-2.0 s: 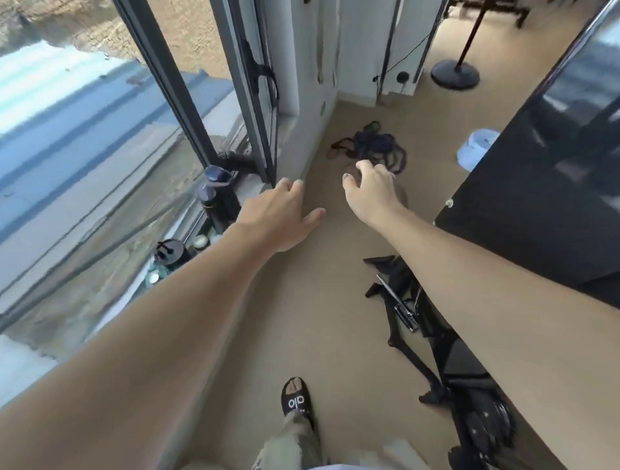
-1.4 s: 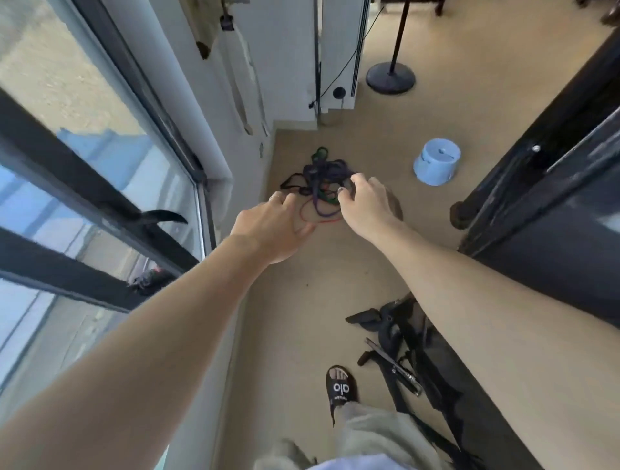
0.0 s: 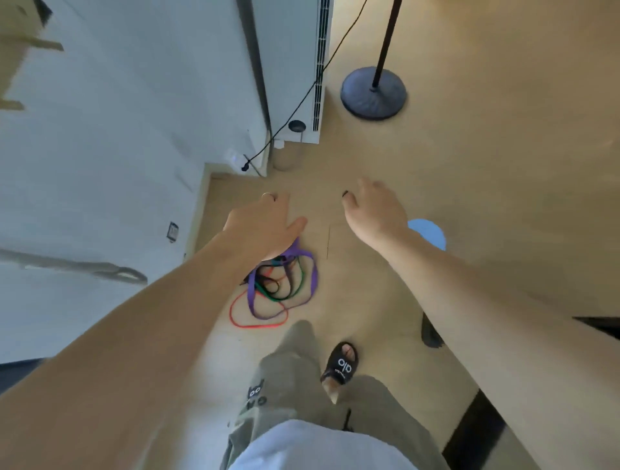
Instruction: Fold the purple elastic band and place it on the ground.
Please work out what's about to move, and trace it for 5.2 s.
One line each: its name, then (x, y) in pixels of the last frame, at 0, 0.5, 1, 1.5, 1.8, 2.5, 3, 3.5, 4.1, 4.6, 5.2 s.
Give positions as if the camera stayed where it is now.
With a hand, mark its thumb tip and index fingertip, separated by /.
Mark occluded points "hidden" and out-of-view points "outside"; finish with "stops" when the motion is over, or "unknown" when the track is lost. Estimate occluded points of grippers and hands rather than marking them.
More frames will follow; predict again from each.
purple elastic band: (289, 264) (289, 264) (289, 264) (289, 264) (289, 264) (278, 246) (302, 234) (313, 229) (308, 237) (310, 237) (293, 237)
left hand: (300, 215)/(282, 205) (308, 130)/(290, 133) (264, 128)/(251, 141) (278, 218)/(272, 227) (287, 246)/(281, 252) (295, 237)/(271, 246) (305, 219)/(292, 225) (314, 216)/(302, 215) (313, 222)/(307, 227) (314, 221)/(313, 220) (304, 225)/(305, 226)
right hand: (352, 190)/(360, 194) (347, 107)/(353, 111) (278, 98)/(285, 101) (279, 213)/(277, 214) (291, 252)/(288, 252) (279, 238)/(284, 239) (293, 221)/(300, 215) (305, 219)/(307, 207) (299, 207)/(306, 201) (299, 209)/(304, 202) (285, 190)/(290, 186)

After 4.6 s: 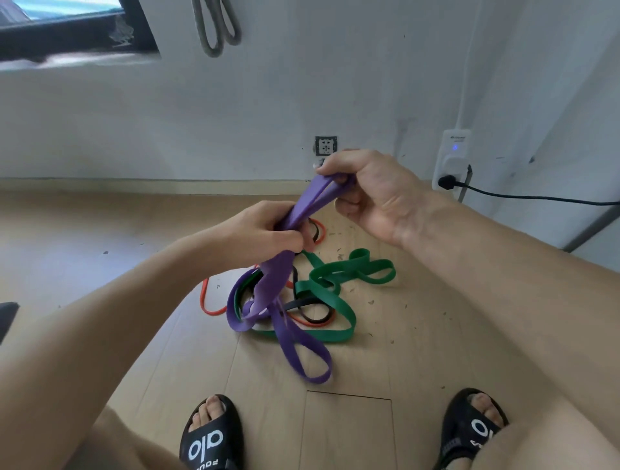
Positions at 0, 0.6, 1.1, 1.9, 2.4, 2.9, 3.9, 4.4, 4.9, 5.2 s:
purple elastic band: (279, 264) (281, 229) (286, 276) (280, 227) (292, 243) (284, 228) (307, 218) (292, 277) (309, 206) (291, 224)
left hand: (304, 244)/(307, 242) (300, 233)/(287, 221) (318, 236)/(308, 232) (295, 259)/(281, 243) (300, 261)/(318, 246) (313, 245)/(298, 238) (306, 252)/(286, 239) (326, 235)/(325, 224) (288, 258)/(266, 249) (311, 238)/(291, 234)
right hand: (317, 174)/(336, 170) (377, 156)/(390, 153) (287, 186)/(292, 213) (371, 140)/(377, 173) (344, 157)/(363, 182) (341, 185)/(369, 210) (348, 154)/(364, 157) (299, 207)/(304, 221) (333, 152)/(377, 184) (327, 183)/(315, 223)

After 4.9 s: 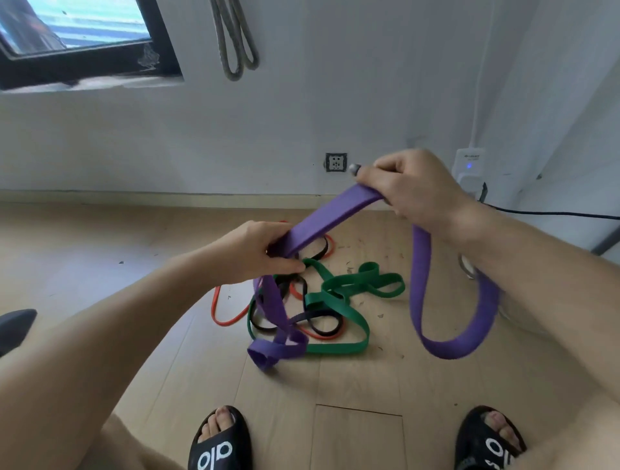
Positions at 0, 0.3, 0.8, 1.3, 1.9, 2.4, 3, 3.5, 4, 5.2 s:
purple elastic band: (325, 218) (308, 234) (295, 295) (319, 227) (306, 293) (316, 220) (335, 210) (310, 237) (324, 218) (353, 256)
left hand: (304, 267)/(284, 258) (327, 247)/(309, 243) (313, 258)/(297, 256) (308, 266)/(289, 254) (331, 255)/(311, 239) (312, 255)/(304, 245) (305, 239)/(290, 236) (322, 253)/(317, 239) (305, 268)/(296, 258) (306, 269)/(298, 270)
right hand: (349, 168)/(391, 198) (344, 196)/(331, 234) (295, 223)/(314, 231) (345, 185)/(361, 198) (308, 217)/(327, 249) (344, 179)/(372, 209) (389, 177)/(424, 200) (345, 208)/(329, 234) (329, 189)/(345, 209) (367, 237)/(368, 254)

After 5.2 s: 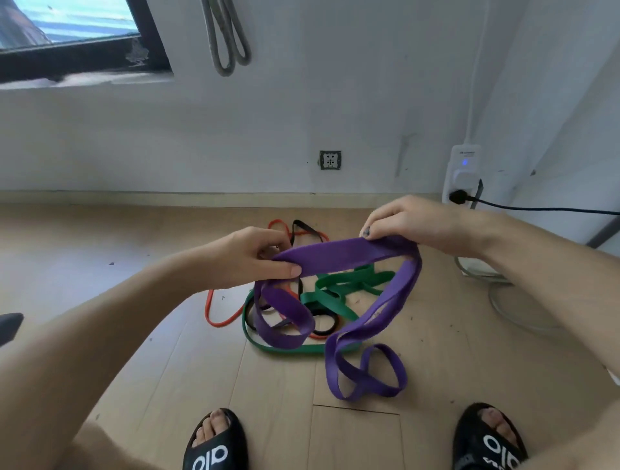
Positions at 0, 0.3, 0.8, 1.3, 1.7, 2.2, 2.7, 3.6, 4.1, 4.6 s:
purple elastic band: (349, 254) (332, 268) (357, 216) (365, 213) (361, 222) (324, 245) (324, 270) (320, 245) (328, 228) (325, 237)
left hand: (301, 268)/(293, 269) (306, 264)/(300, 264) (269, 287)/(285, 281) (269, 224)/(291, 231) (290, 259)/(282, 237) (316, 257)/(310, 247) (239, 295)/(229, 289) (283, 256)/(281, 253) (310, 269)/(309, 257) (301, 280)/(291, 272)
right hand: (363, 234)/(365, 252) (313, 245)/(332, 275) (352, 200)/(372, 214) (382, 201)/(397, 213) (362, 205)/(381, 220) (338, 284)/(330, 264) (371, 283)/(361, 265) (363, 282)/(354, 258) (338, 244)/(320, 208) (360, 239)/(353, 216)

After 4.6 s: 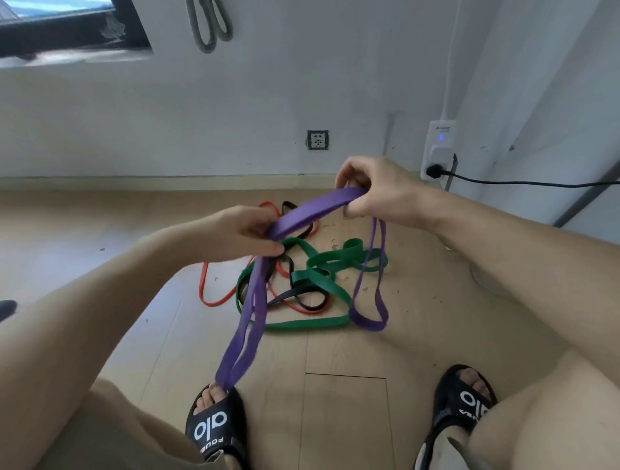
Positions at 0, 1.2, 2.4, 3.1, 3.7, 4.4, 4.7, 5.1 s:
purple elastic band: (310, 211) (302, 256) (272, 233) (238, 248) (123, 300) (127, 351) (136, 363) (130, 365)
left hand: (288, 252)/(279, 246) (336, 237)/(320, 221) (265, 257)/(265, 254) (224, 275)/(207, 272) (90, 314)/(80, 304) (98, 377)/(107, 372) (130, 389)/(120, 366) (126, 412)/(104, 392)
right hand: (343, 213)/(336, 191) (279, 157)/(290, 143) (337, 167)/(353, 174) (315, 206)/(315, 197) (221, 291)/(209, 289) (181, 328)/(178, 317) (205, 325)/(201, 319) (199, 337)/(184, 311)

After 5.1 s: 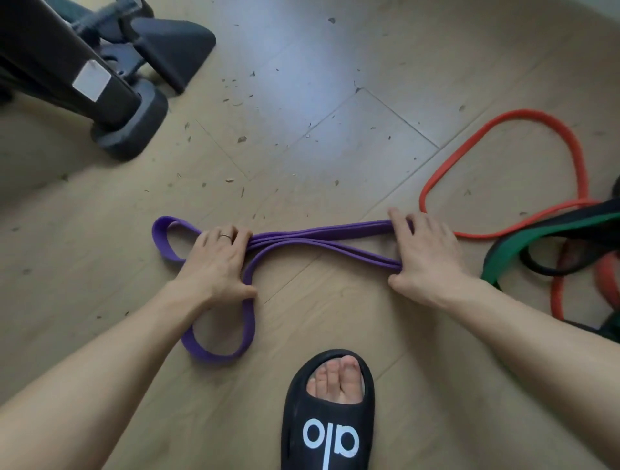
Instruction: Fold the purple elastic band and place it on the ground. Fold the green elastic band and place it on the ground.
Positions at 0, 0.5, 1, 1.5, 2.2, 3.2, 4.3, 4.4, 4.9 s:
purple elastic band: (291, 238) (285, 242) (283, 241) (279, 242) (309, 234) hidden hidden hidden hidden
green elastic band: (533, 240) (533, 240) (533, 240) (533, 240) (533, 240) outside hidden hidden hidden
left hand: (260, 292)/(249, 242) (258, 302)/(235, 249) (200, 263)/(181, 252) (189, 305)/(193, 260) (296, 276)/(297, 209) outside unknown
right hand: (392, 275)/(392, 216) (381, 251)/(383, 237) (377, 245)/(382, 235) (378, 247)/(384, 236) (369, 255)/(368, 206) outside unknown

